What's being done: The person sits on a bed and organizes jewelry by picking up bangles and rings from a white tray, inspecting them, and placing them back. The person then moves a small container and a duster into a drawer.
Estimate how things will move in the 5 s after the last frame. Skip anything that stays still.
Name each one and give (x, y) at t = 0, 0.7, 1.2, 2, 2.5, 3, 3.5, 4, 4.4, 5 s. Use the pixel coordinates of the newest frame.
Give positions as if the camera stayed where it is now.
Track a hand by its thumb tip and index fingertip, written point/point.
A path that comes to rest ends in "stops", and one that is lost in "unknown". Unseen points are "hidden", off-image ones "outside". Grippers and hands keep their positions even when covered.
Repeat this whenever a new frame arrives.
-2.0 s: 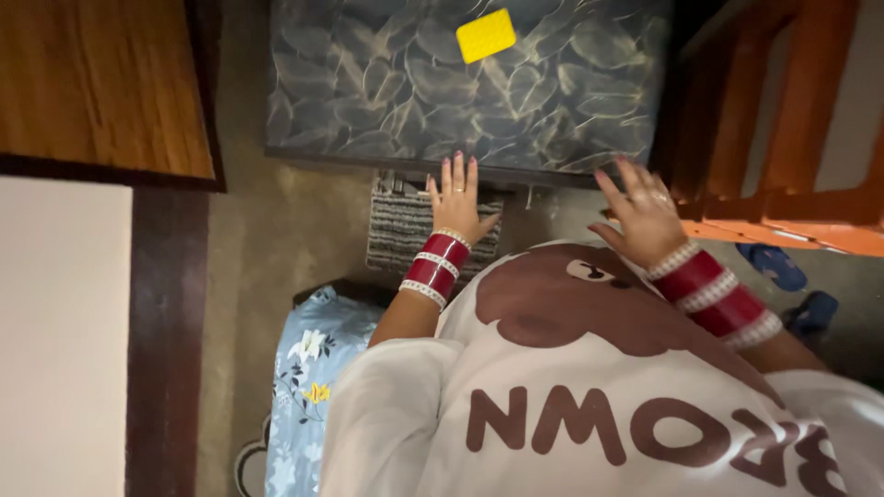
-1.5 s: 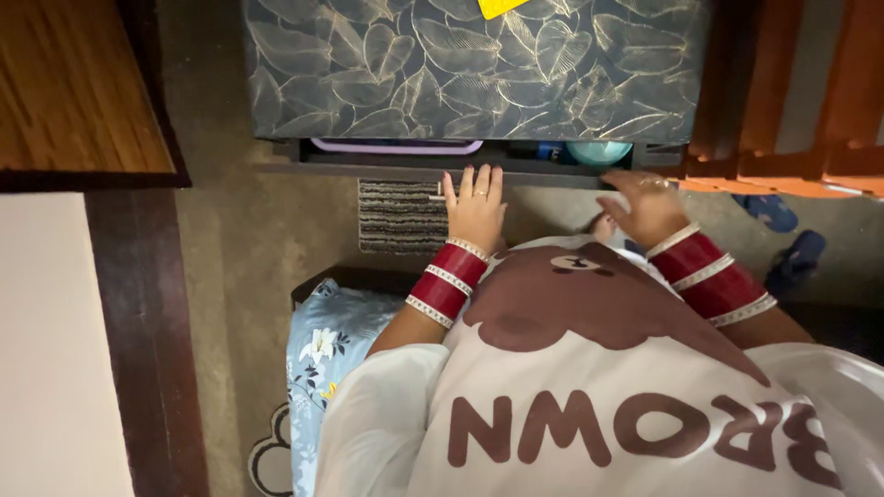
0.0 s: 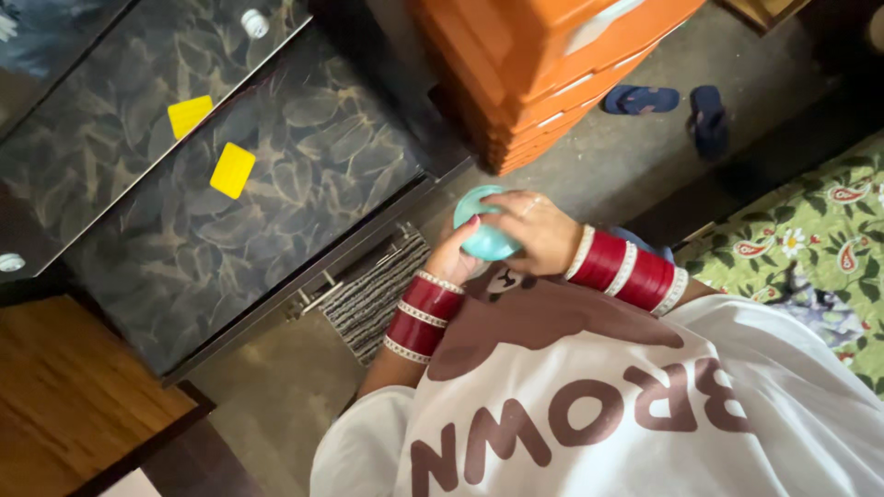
round teal plastic container: (488, 224) (531, 198) (535, 194) (550, 192) (553, 192) (563, 187) (576, 171) (617, 161) (604, 166) (617, 158)
white plastic drawer: hidden (625, 103) (637, 128) stops
peach makeup sponge: hidden (751, 32) (751, 32) (626, 116) (631, 117) (660, 94) (755, 41) outside outside (802, 11)
round black compact: hidden (660, 105) (660, 105) (660, 105) (647, 128) (636, 146) (656, 130) (728, 86) (709, 93) (664, 114)
left hand: (477, 218)/(485, 195) (511, 202)/(509, 183) (514, 194)/(512, 177) (532, 195)/(530, 178) (542, 195)/(523, 173) (553, 192)/(538, 167) (572, 181)/(555, 145) (615, 150)/(617, 139) (599, 147)/(594, 131) (637, 162)/(603, 123)
right hand: (510, 259)/(485, 217) (640, 164)/(616, 143) (681, 192)/(687, 184) (592, 167)/(593, 145) (587, 173)/(585, 163) (596, 172)/(593, 150) (625, 160)/(619, 148) (698, 122)/(704, 106) (693, 120)/(692, 108) (666, 145)/(686, 126)

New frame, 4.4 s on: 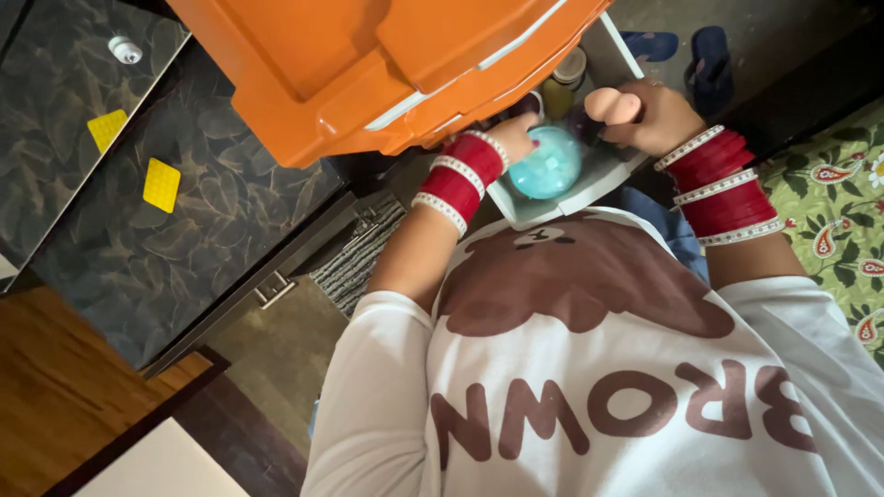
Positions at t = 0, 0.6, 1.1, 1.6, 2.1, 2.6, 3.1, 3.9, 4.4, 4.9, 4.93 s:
round teal plastic container: (544, 163) (539, 169) (524, 169) (643, 126) (762, 105) (745, 113) (728, 95) (689, 86) (687, 92) (681, 97) (681, 97)
peach makeup sponge: (612, 105) (568, 134) (496, 205) hidden hidden hidden hidden hidden hidden hidden hidden
purple-lidded jar: (584, 128) hidden hidden hidden hidden (582, 161) (569, 163) (554, 161) stops
left hand: (538, 143)/(536, 122) (556, 176)/(529, 126) (513, 147)/(524, 139) (628, 111)/(623, 91) (614, 133)/(611, 102) (602, 143)/(600, 116) (566, 154)/(567, 150) (527, 178)/(518, 154) (508, 156)/(506, 152) (533, 173)/(533, 172) (533, 173)/(534, 172)
right hand: (607, 136)/(612, 118) (598, 148)/(622, 125) (615, 162)/(616, 105) (674, 143)/(644, 116) (793, 134)/(750, 104) (776, 135)/(735, 114) (754, 118)/(713, 106) (715, 106)/(682, 103) (712, 113)/(681, 109) stops

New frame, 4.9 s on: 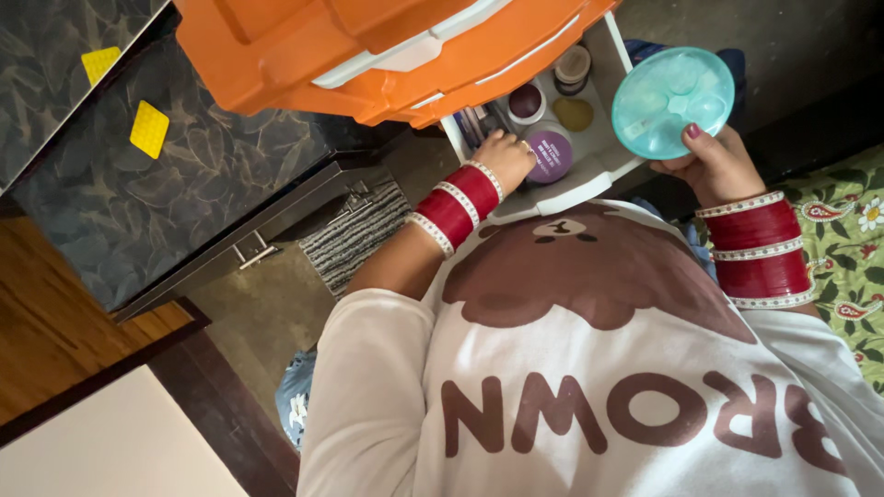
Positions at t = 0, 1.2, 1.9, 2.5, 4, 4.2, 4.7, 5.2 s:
round teal plastic container: (673, 104) (683, 102) (672, 99) (567, 124) (567, 131) (570, 131) (578, 127) (578, 127)
yellow-green makeup sponge: (573, 113) (573, 113) (550, 115) (529, 117) (527, 140) (530, 141) (513, 121) hidden
left hand: (521, 164)/(522, 163) (574, 158)/(570, 158) (578, 130)/(589, 106) (535, 131)/(524, 104) (526, 157)/(531, 130) (528, 159)/(532, 128) (537, 131)/(520, 103) (530, 121)/(522, 93)
right hand: (696, 125)/(667, 121) (706, 127)/(675, 129) (683, 125)/(681, 112) (574, 155)/(590, 101) (595, 129)/(586, 83) (598, 133)/(602, 81) (572, 124)/(592, 93) (587, 113)/(589, 73)

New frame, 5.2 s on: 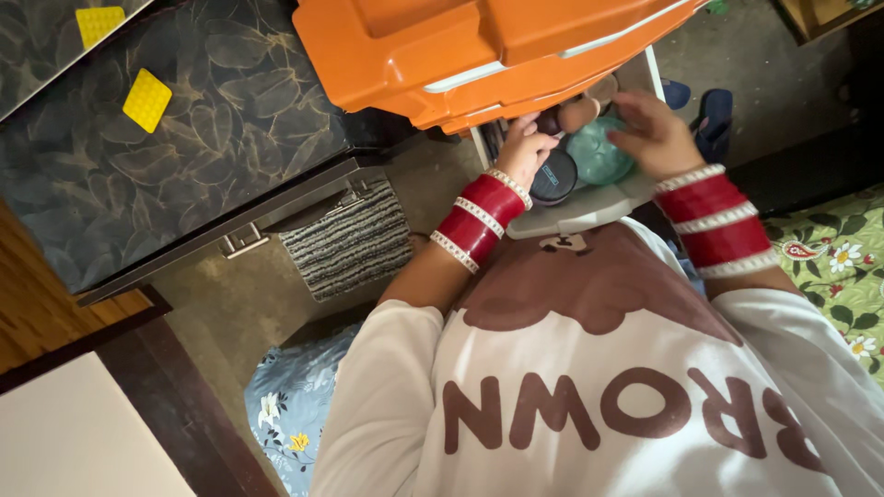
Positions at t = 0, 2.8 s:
right hand: (613, 140)/(619, 101) (377, 129)/(369, 153)

